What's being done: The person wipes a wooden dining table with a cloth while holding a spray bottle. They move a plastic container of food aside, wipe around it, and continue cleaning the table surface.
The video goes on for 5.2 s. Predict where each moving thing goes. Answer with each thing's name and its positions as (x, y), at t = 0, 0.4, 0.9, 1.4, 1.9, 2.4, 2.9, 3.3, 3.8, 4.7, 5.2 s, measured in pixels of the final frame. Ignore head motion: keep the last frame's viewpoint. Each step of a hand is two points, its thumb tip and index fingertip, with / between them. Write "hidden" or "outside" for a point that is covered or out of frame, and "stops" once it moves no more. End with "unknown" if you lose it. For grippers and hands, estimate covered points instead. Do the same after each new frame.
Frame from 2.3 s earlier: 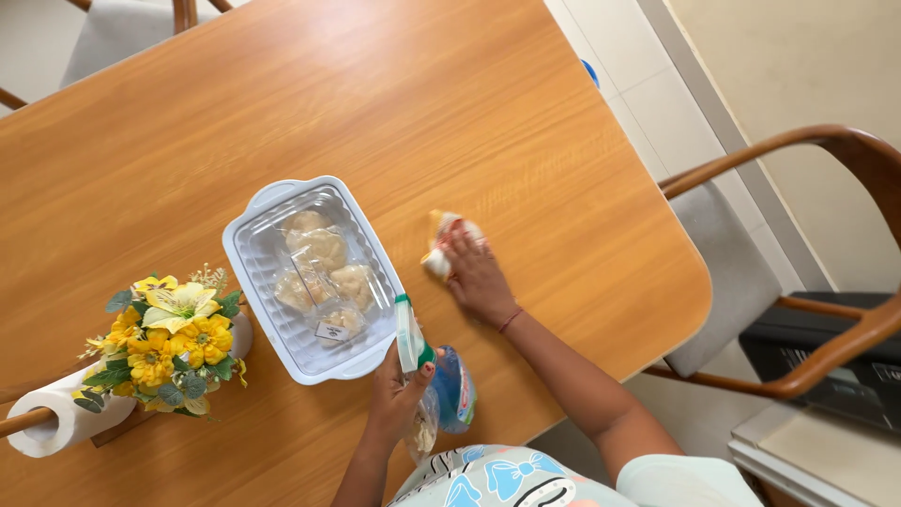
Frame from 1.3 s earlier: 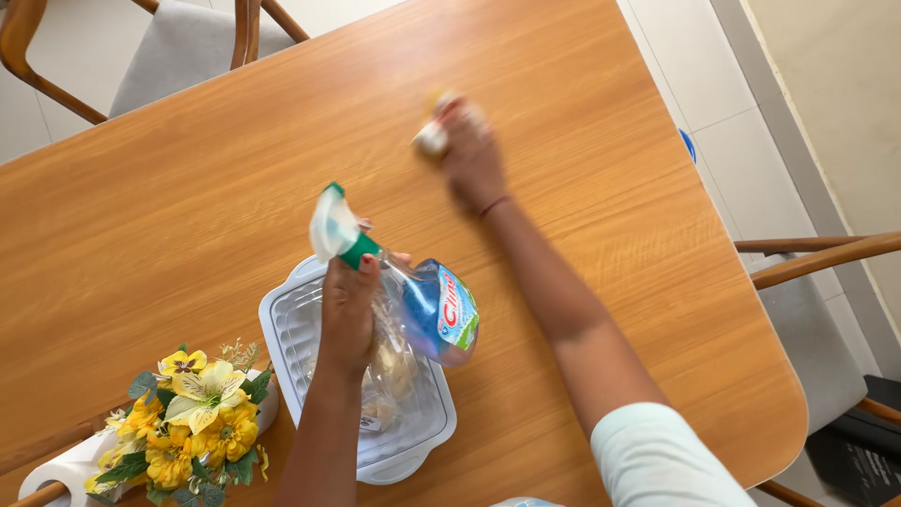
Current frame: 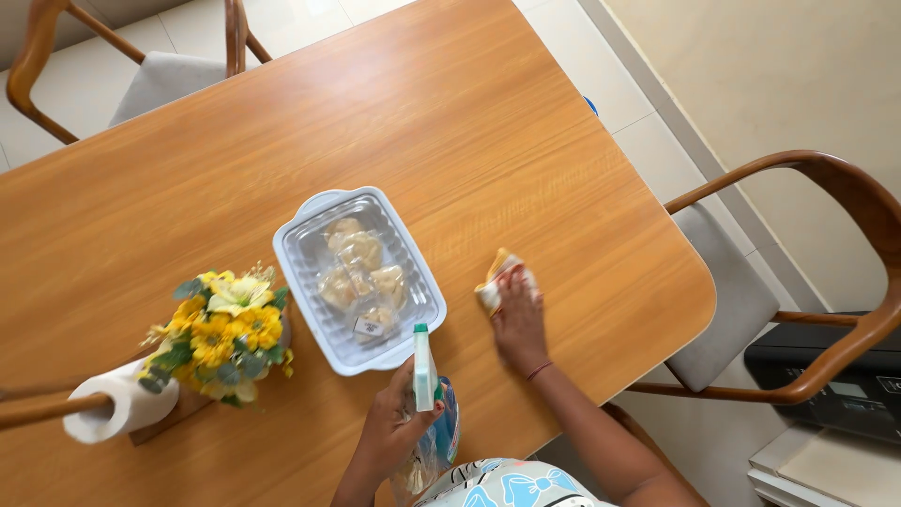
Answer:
white, yellow and red cloth: (503, 280) (450, 350) (400, 389) (428, 413) (337, 460) (442, 420) (459, 394) (344, 465) (440, 410) (517, 319) (321, 468)
spray bottle of blue cleaner: (435, 408) outside outside outside outside outside outside outside outside (381, 484) outside
small clear plastic bag of food: (414, 476) outside outside outside outside outside outside outside outside outside outside
left hand: (441, 403)/(428, 353) outside/(356, 460) outside outside outside outside outside outside outside (381, 468)/(376, 420) outside
right hand: (496, 312)/(503, 279) (440, 383)/(444, 349) (389, 418)/(397, 383) (421, 442)/(424, 405) (333, 491)/(331, 452) (423, 435)/(439, 410) (442, 419)/(456, 389) (336, 496)/(339, 454) (421, 426)/(437, 401) (507, 344)/(519, 315) (337, 500)/(309, 478)

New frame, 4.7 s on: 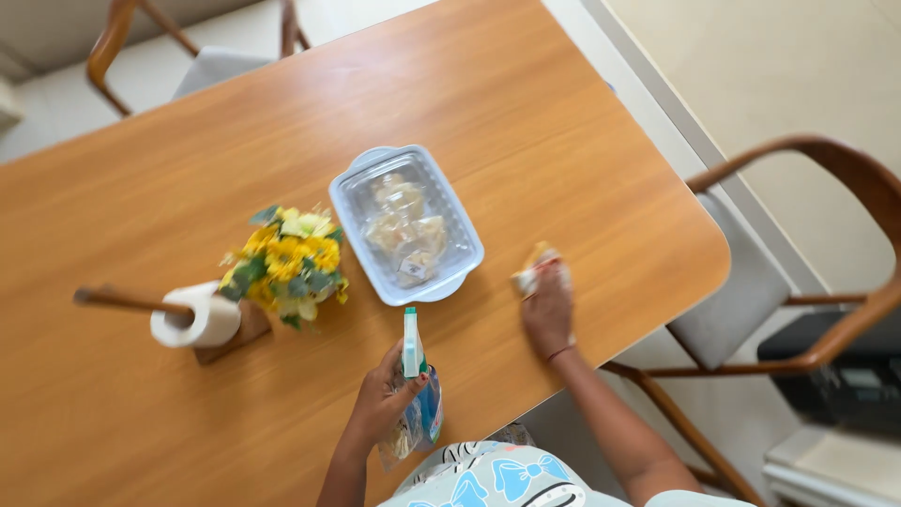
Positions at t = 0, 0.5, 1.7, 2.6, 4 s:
white, yellow and red cloth: (541, 270) (358, 397) outside outside outside
spray bottle of blue cleaner: (422, 392) outside outside outside outside
small clear plastic bag of food: (397, 441) outside outside outside outside
left hand: (424, 375)/(417, 339) outside/(274, 476) outside outside outside
right hand: (531, 294)/(543, 266) (372, 429)/(347, 405) outside outside outside

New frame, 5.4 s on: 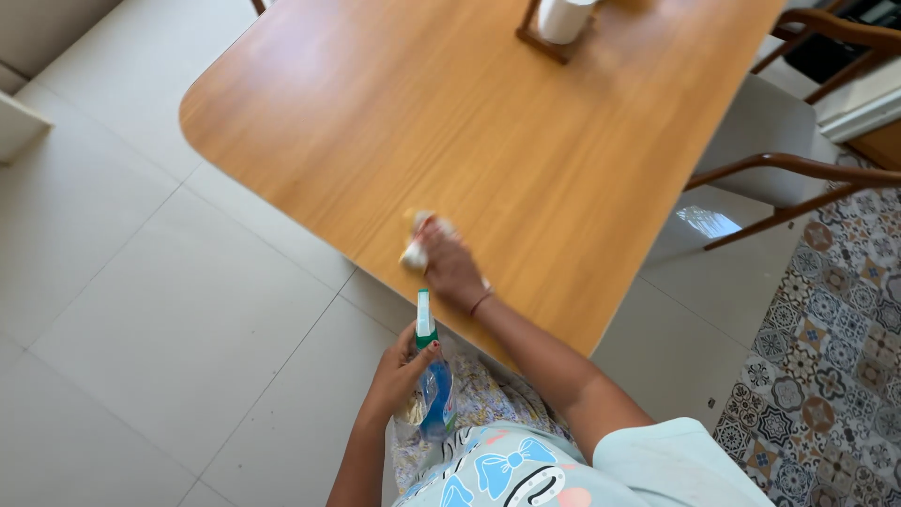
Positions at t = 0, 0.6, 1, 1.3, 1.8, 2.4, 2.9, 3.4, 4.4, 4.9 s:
white, yellow and red cloth: (427, 241) (532, 198) (612, 196) (631, 181) (641, 119) (609, 103) (628, 5) (675, 4) (641, 78) (625, 58)
spray bottle of blue cleaner: (434, 377) (527, 364) (639, 308) (669, 278) (674, 198) (683, 141) (700, 103) (707, 66) (650, 73) (641, 90)
small clear plastic bag of food: (414, 413) (524, 401) (646, 335) (679, 296) (675, 206) (686, 152) (715, 113) (736, 77) (703, 82) (676, 111)
left hand: (435, 344)/(429, 318) (536, 325)/(525, 312) (647, 271)/(629, 263) (678, 239)/(661, 235) (692, 163)/(679, 161) (706, 106)/(681, 97) (711, 68)/(676, 70) (728, 35)/(678, 38) (668, 68)/(632, 56) (637, 109)/(599, 130)
right hand: (429, 261)/(421, 235) (524, 212)/(523, 195) (616, 215)/(605, 191) (629, 202)/(619, 179) (638, 142)/(634, 112) (615, 113)/(603, 90) (632, 22)/outside (675, 29)/(670, 2) (650, 97)/(638, 73) (635, 78)/(622, 54)

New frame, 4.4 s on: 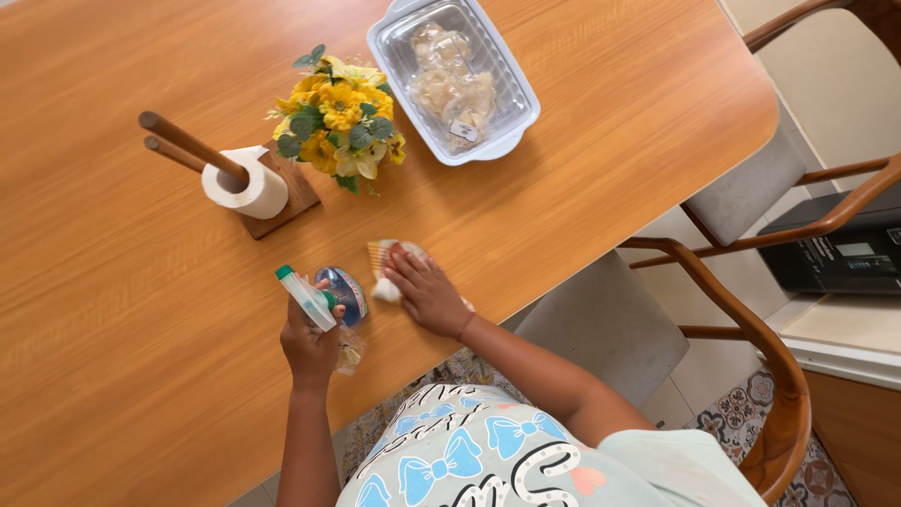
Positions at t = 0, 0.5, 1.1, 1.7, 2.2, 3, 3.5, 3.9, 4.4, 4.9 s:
white, yellow and red cloth: (394, 269) (392, 236) (387, 251) (557, 118) (543, 85) (428, 68) outside outside (508, 41) (478, 206)
pale blue food container with clear lid: (453, 77) (453, 77) (453, 77) (453, 85) (456, 78) (470, 151) (475, 121) (458, 100) (449, 82) (440, 77)
left hand: (342, 305)/(293, 276) (320, 323)/(301, 315) (416, 365)/(404, 339) (467, 180)/(447, 179) (467, 162)/(465, 159) (467, 253)/(455, 243) (474, 224)/(459, 215) (463, 201)/(447, 191) (460, 190)/(451, 188) (486, 231)/(458, 219)
right hand: (400, 294)/(385, 264) (398, 262)/(383, 232) (395, 271)/(387, 238) (544, 150)/(550, 119) (543, 118)/(539, 84) (442, 102)/(422, 71) outside outside (513, 75)/(503, 43) (488, 241)/(471, 204)

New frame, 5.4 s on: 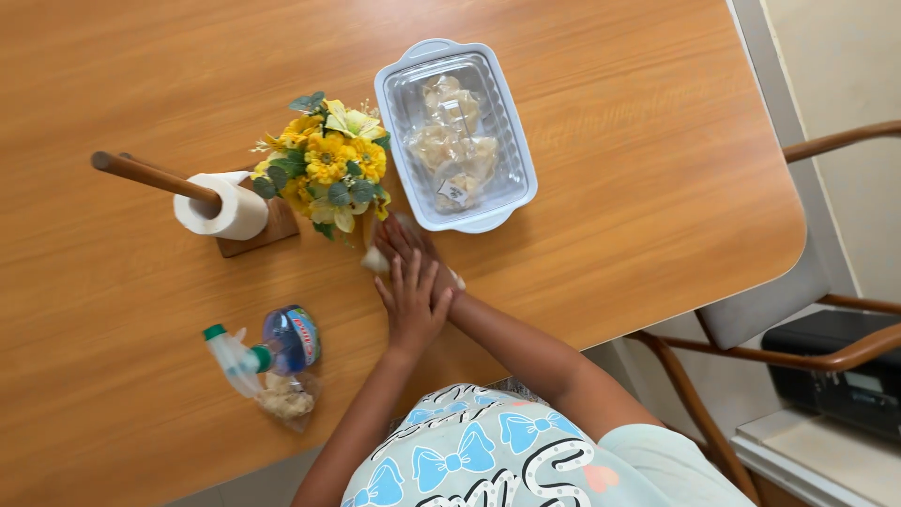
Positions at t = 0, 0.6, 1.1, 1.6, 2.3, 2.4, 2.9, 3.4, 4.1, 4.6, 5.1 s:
white, yellow and red cloth: (384, 245) (469, 250) (364, 291) (411, 289) (396, 280) (426, 250) (364, 304) (380, 291) (359, 280) (292, 321) (275, 337)
spray bottle of blue cleaner: (276, 348) (276, 348) (276, 348) (276, 348) (276, 348) (276, 348) (276, 348) (287, 306) (236, 381) (189, 391) (169, 399)
small clear plastic bag of food: (287, 399) (287, 399) (287, 399) (287, 399) (287, 399) (281, 387) (249, 380) (191, 446) stops
left hand: (450, 295)/(435, 266) (496, 328)/(502, 289) (415, 358)/(411, 320) (441, 382)/(445, 349) (363, 392)/(338, 374) (348, 385)/(304, 373) (288, 383)/(244, 368) (318, 315)/(262, 309) (276, 380)/(226, 380) (238, 380)/(172, 404) (347, 389)/(318, 349)
right hand: (380, 273)/(371, 244) (372, 312)/(371, 282) (357, 324)/(359, 289) (406, 322)/(403, 284) (396, 304)/(385, 276) (421, 280)/(417, 249) (370, 334)/(354, 303) (386, 320)/(370, 289) (362, 306)/(343, 279) (307, 342)/(282, 320) (296, 357)/(269, 333)

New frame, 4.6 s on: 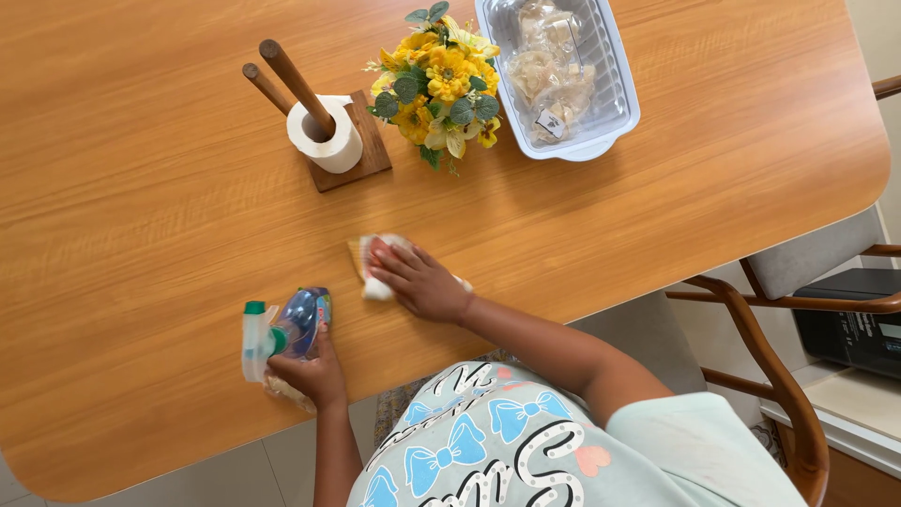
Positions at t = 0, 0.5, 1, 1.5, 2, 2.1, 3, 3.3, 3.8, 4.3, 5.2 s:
white, yellow and red cloth: (379, 265) (364, 280) (364, 225) (453, 241) (491, 212) (519, 207) (516, 195) (426, 206) (425, 229) (416, 260) (403, 308)
left hand: (327, 324)/(269, 345) (440, 328)/(408, 291) (424, 259)/(404, 227) (508, 296)/(493, 252) (538, 271)/(528, 228) (561, 273)/(553, 229) (559, 246)/(549, 208) (559, 311)/(541, 258) (668, 380)/(653, 365) (510, 302)/(489, 262) (482, 332)/(455, 290)
right hand: (393, 286)/(370, 264) (381, 302)/(356, 277) (371, 266)/(357, 238) (426, 297)/(411, 272) (483, 251)/(478, 211) (497, 246)/(495, 205) (476, 223)/(474, 184) (429, 244)/(417, 209) (432, 260)/(415, 230) (463, 243)/(437, 216) (495, 277)/(472, 253)

